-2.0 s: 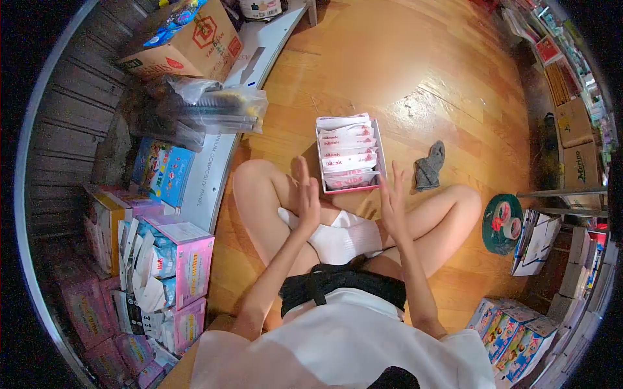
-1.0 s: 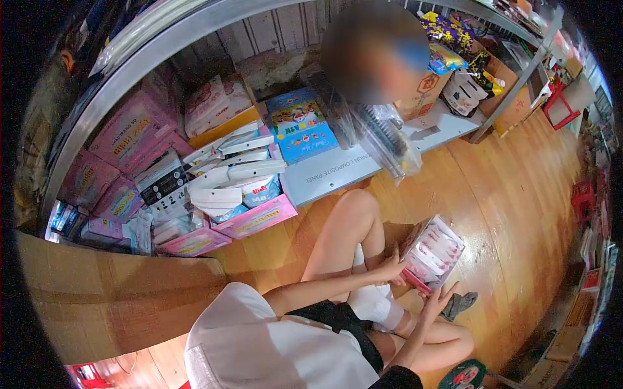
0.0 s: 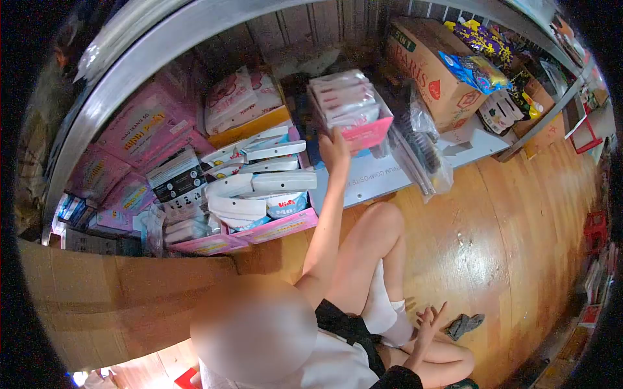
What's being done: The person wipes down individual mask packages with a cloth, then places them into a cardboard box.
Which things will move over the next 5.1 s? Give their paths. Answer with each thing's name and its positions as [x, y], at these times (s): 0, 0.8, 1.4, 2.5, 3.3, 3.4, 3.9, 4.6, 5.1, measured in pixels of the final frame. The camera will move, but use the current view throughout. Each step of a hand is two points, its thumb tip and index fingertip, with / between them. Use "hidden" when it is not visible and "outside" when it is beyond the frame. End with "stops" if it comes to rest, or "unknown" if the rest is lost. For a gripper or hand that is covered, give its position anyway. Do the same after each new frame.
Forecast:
small pink box of mask packages: [350, 112] [321, 83] [310, 77] [306, 55] stops
pink mask box with yellow band: [245, 105] [245, 105] [245, 105] [245, 105] [255, 135] [258, 134] [330, 129] [336, 113] [336, 113]
open cardboard iMask box: hidden hidden hidden hidden hidden hidden hidden [241, 102] [246, 89]
left hand: [332, 127]/[323, 127] [309, 96]/[301, 111] [308, 91]/[297, 84] [277, 213]/[239, 167] [285, 214]/[271, 174] [285, 216]/[271, 177] [283, 214]/[271, 178] [254, 79]/[239, 60] [266, 89]/[249, 60]
right hand: [430, 309]/[447, 302] [416, 310]/[433, 298] [424, 308]/[436, 298] [407, 216]/[415, 193] [286, 111]/[283, 99] [294, 113]/[288, 100] [359, 108]/[354, 102] [418, 175]/[408, 172] [433, 302]/[426, 300]

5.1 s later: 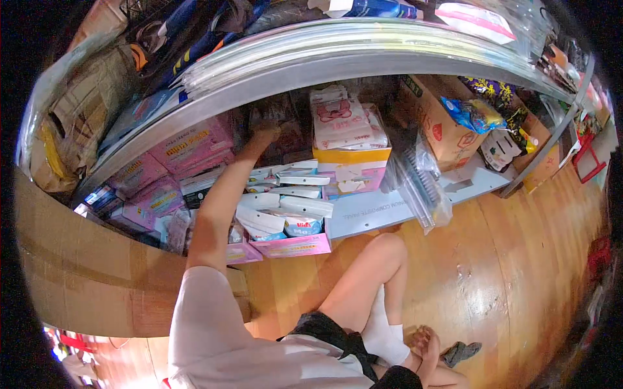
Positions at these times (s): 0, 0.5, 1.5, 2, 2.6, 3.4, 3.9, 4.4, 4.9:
open cardboard iMask box: [275, 122] [274, 122] [287, 101] [309, 147] [473, 276] [452, 302] [459, 293] [454, 291] [455, 297]
thick stack of white mask packages: hidden [272, 114] [279, 105] [287, 95] [471, 281] [455, 301] [457, 287] [454, 287] [455, 294]
left hand: [292, 124]/[280, 96] [280, 125]/[268, 109] [289, 88]/[275, 57] [304, 149]/[276, 127] [432, 318]/[437, 308] [424, 321]/[432, 310] [429, 298]/[434, 281] [423, 308]/[437, 291] [420, 315]/[434, 280]
right hand: [429, 328]/[423, 326] [423, 324]/[417, 323] [419, 324]/[415, 321] [417, 323]/[414, 321] [452, 329]/[452, 320] [463, 322]/[471, 318] [450, 287]/[479, 291] [444, 285]/[460, 285] [466, 302]/[462, 310]

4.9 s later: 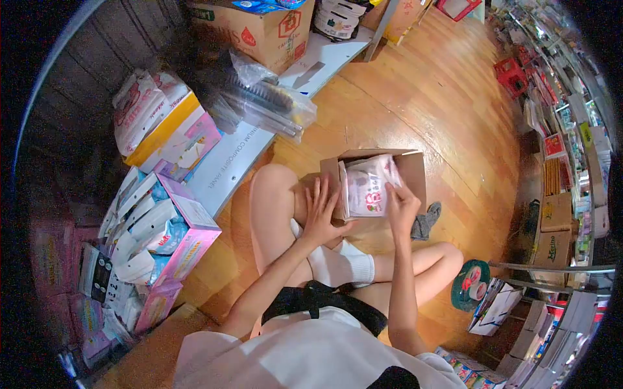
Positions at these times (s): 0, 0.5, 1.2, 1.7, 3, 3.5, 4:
open cardboard iMask box: [375, 185] [377, 180] [400, 179] stops
thick stack of white mask packages: [371, 186] [439, 172] [441, 178] [436, 173] stops
small bunch of pink bear mask packages: hidden hidden [377, 172] [377, 172] [384, 168] [392, 245] [476, 210]
left hand: [353, 224]/[339, 184] [352, 213]/[338, 181] [375, 187]/[364, 168] [383, 181]/[368, 156] [392, 180]/[387, 161] [369, 236]/[366, 229] [360, 259]/[358, 233]
right hand: [391, 184]/[393, 193] [465, 180]/[465, 168] [452, 178]/[461, 179] [450, 186]/[458, 178] [453, 207]/[458, 201] [418, 242]/[420, 229] [483, 211]/[481, 212]

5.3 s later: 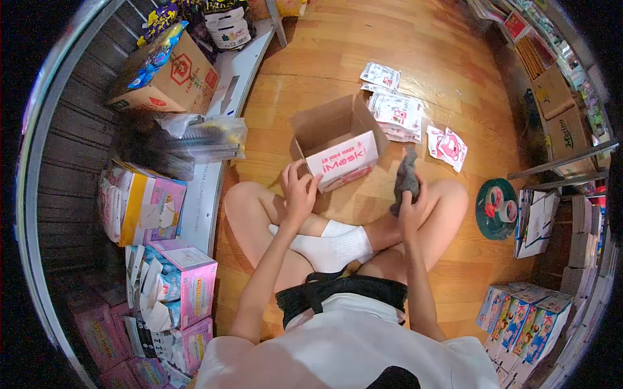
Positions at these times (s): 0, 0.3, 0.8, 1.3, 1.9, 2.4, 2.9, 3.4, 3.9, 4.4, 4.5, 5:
open cardboard iMask box: [338, 144] [338, 154] [341, 159] [335, 167] [336, 161] [325, 158] [324, 166] [322, 159] [317, 160] [319, 162] [320, 161] [313, 154]
gray cloth: [406, 182] [312, 176] [321, 174] [336, 174] [347, 163] [332, 180] [340, 175] [314, 203] [323, 198] [373, 180] [395, 178] [371, 176]
left hand: [320, 178]/[314, 179] [322, 203]/[311, 187] [328, 200]/[324, 203] [315, 202]/[313, 206] [319, 197]/[317, 199] [307, 196]/[301, 197] [302, 208]/[312, 198] [299, 206]/[301, 200] [299, 205]/[300, 197] [303, 203]/[301, 197] [305, 202]/[302, 197] [294, 194]/[287, 187]
right hand: [406, 193]/[412, 175] [320, 210]/[308, 190] [333, 203]/[322, 190] [338, 193]/[333, 179] [341, 186]/[337, 171] [346, 204]/[335, 188] [351, 196]/[340, 176] [308, 206]/[304, 189] [312, 205]/[305, 191] [385, 187]/[377, 168] [406, 182]/[399, 165] [380, 169]/[365, 152]

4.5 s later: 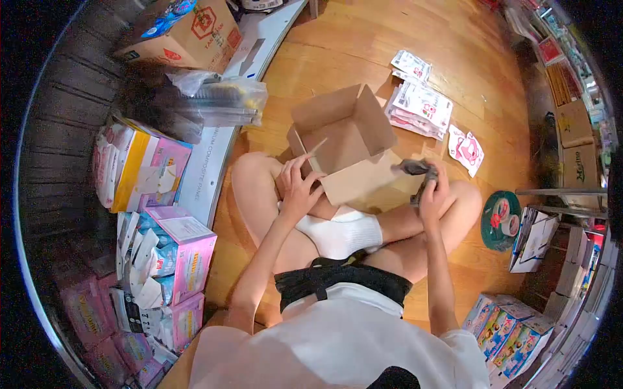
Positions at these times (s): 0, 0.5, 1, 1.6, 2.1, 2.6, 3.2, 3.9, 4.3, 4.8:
open cardboard iMask box: [344, 141] [338, 133] [333, 131] [331, 130] stops
gray cloth: [419, 173] [397, 167] [358, 175] [374, 130] [348, 131] [349, 134] [360, 151] [380, 148] [369, 145] [371, 154]
left hand: [322, 182]/[320, 176] [312, 172]/[305, 164] [320, 151]/[307, 139] [343, 162]/[337, 156] [339, 163]/[335, 156] [340, 161]/[335, 155] [343, 161]/[336, 151] [327, 169]/[329, 161] [331, 168]/[331, 162] [358, 165]/[356, 161]
right hand: [431, 180]/[427, 161] [409, 161]/[397, 141] [363, 182]/[354, 158] [367, 157]/[365, 131] [349, 157]/[341, 133] [355, 162]/[345, 140] [369, 172]/[357, 159] [367, 122]/[369, 135] [356, 135]/[370, 133] [367, 136]/[371, 131]

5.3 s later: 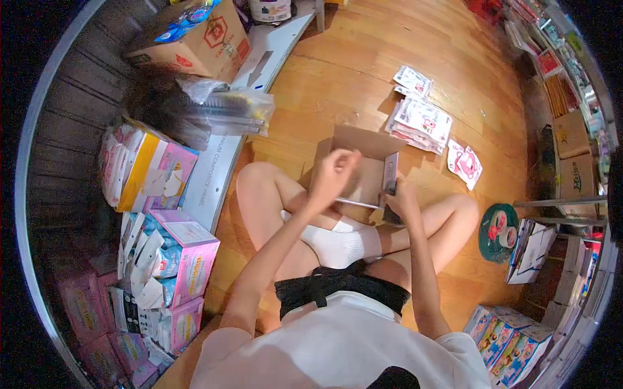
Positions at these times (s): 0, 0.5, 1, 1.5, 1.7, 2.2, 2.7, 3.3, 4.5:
gray cloth: [393, 210] [419, 207] [392, 139] [333, 141] [383, 147] [381, 154] [383, 162] [404, 151] [342, 119]
left hand: [357, 157]/[353, 159] [339, 129]/[355, 149] [331, 162]/[341, 163] [325, 165]/[334, 164] [330, 163]/[342, 162] [329, 164]/[340, 163] [334, 162]/[346, 171] [316, 175]/[316, 167] [291, 175]/[301, 168]
right hand: [382, 190]/[389, 181] [422, 186]/[424, 181] [391, 139]/[397, 128] [326, 153]/[333, 130] [378, 154]/[389, 135] [364, 155]/[371, 134] [372, 152]/[378, 138] [374, 150]/[373, 138] [339, 138]/[341, 125]

